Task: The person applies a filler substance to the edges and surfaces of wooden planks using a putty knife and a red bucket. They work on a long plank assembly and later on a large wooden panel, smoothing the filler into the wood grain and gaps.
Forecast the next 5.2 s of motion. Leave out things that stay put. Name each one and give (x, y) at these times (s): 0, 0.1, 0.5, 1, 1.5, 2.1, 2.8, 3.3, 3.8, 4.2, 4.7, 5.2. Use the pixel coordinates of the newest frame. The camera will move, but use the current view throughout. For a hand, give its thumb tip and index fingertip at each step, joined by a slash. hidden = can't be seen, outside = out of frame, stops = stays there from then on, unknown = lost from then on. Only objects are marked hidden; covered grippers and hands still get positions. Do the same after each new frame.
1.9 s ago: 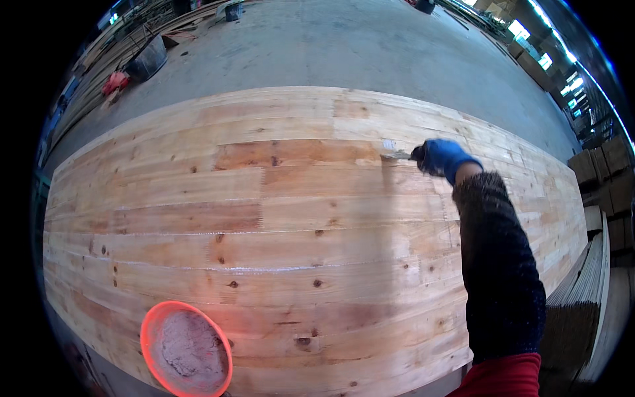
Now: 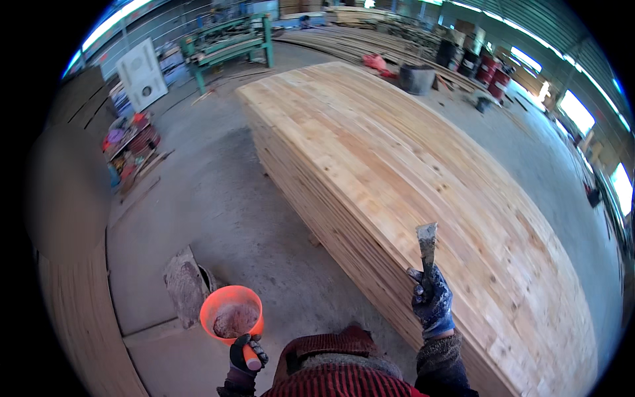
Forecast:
orange plastic scoop bucket: (232, 315) (229, 313) (216, 272) (188, 211) (178, 160) (191, 113) (229, 75) (233, 87) (250, 77) (272, 67) (291, 61) (320, 61)
putty knife: (428, 256) (418, 234) (344, 147) (282, 94) (282, 80) (277, 58) (274, 64) (272, 78) (276, 67) (275, 60) (294, 59) (299, 54)
left hand: (248, 337)/(259, 337) (244, 331)/(254, 330) (225, 280)/(232, 277) (202, 222)/(202, 223) (180, 167)/(186, 169) (190, 116)/(195, 118) (225, 81)/(225, 82) (226, 89)/(227, 92) (245, 80)/(245, 83) (264, 70)/(264, 72) (286, 63)/(285, 65) (312, 61)/(311, 64)
right hand: (427, 281)/(426, 263) (422, 252)/(415, 242) (350, 154)/(344, 156) (279, 108)/(277, 104) (279, 84)/(282, 86) (276, 60)/(276, 61) (267, 67)/(270, 68) (264, 78)/(269, 81) (265, 68)/(271, 70) (264, 61)/(270, 64) (283, 59)/(290, 62) (291, 52)/(297, 56)

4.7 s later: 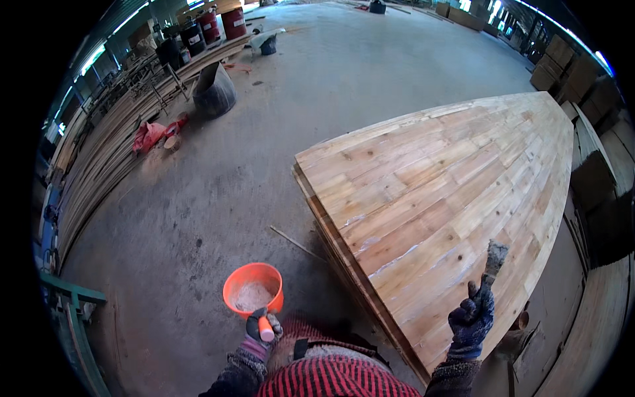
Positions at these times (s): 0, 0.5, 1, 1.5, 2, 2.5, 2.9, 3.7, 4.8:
orange plastic scoop bucket: (253, 291) (252, 217) (245, 191) (256, 153) (289, 144) (373, 265) (468, 328) (547, 354) (536, 227)
putty knife: (491, 269) (462, 259) (433, 244) (424, 274) (436, 325) outside outside (554, 359) (562, 175)
left hand: (264, 308)/(271, 311) (253, 237)/(261, 241) (242, 207)/(251, 213) (249, 174)/(257, 179) (272, 183)/(282, 188) (345, 323)/(351, 319) (433, 374)/(434, 367) (531, 388)/(528, 381) (549, 251)/(545, 250)
right hand: (490, 295)/(486, 278) (455, 282)/(455, 267) (418, 266)/(426, 255) (408, 292)/(415, 283) (416, 346)/(413, 335) outside outside (552, 374)/(548, 366) (568, 184)/(561, 182)

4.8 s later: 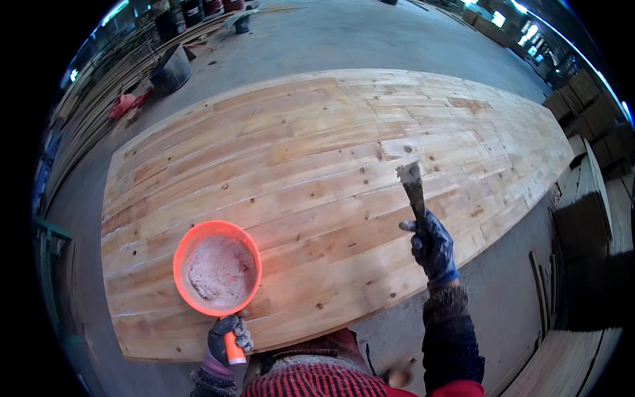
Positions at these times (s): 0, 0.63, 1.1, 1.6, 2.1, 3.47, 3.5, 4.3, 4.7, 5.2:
putty knife: (416, 197) (403, 153) (394, 147) (397, 155) (419, 144) (403, 167) (401, 165) (401, 139) (395, 134) (400, 151)
left hand: (230, 320)/(242, 317) (238, 317)/(253, 310) (233, 322)/(250, 316) stops
right hand: (427, 221)/(417, 211) (411, 165)/(410, 157) (408, 156)/(409, 158) (411, 158)/(412, 161) (436, 156)/(436, 158) (417, 173)/(418, 176) (416, 169)/(417, 172) (415, 150)/(416, 152) (409, 146)/(411, 149) (420, 160)/(421, 163)

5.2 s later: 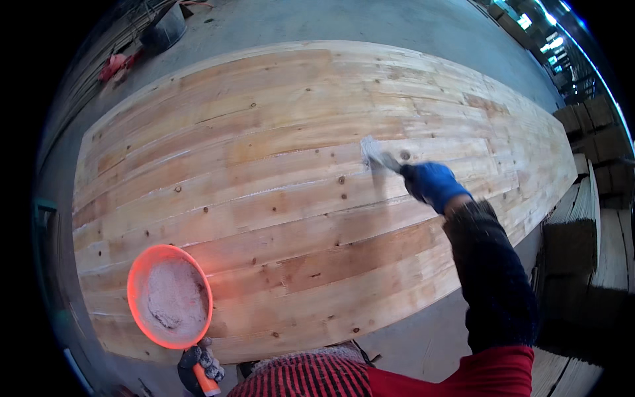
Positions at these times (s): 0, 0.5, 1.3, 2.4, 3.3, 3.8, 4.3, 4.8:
orange plastic scoop bucket: (170, 297) (169, 295) (171, 297) (262, 366) outside outside stops
putty knife: (390, 163) (407, 172) (380, 179) outside outside outside stops
left hand: (189, 346)/(203, 338) (190, 345)/(204, 337) (193, 345)/(206, 337) outside (174, 377)/(173, 372) (133, 368)/(138, 369) (106, 352)/(107, 350) (68, 298)/(72, 296)
right hand: (414, 177)/(415, 179) (426, 194)/(424, 194) (402, 192)/(401, 190) outside outside outside (158, 362)/(162, 357) (133, 303)/(136, 302)

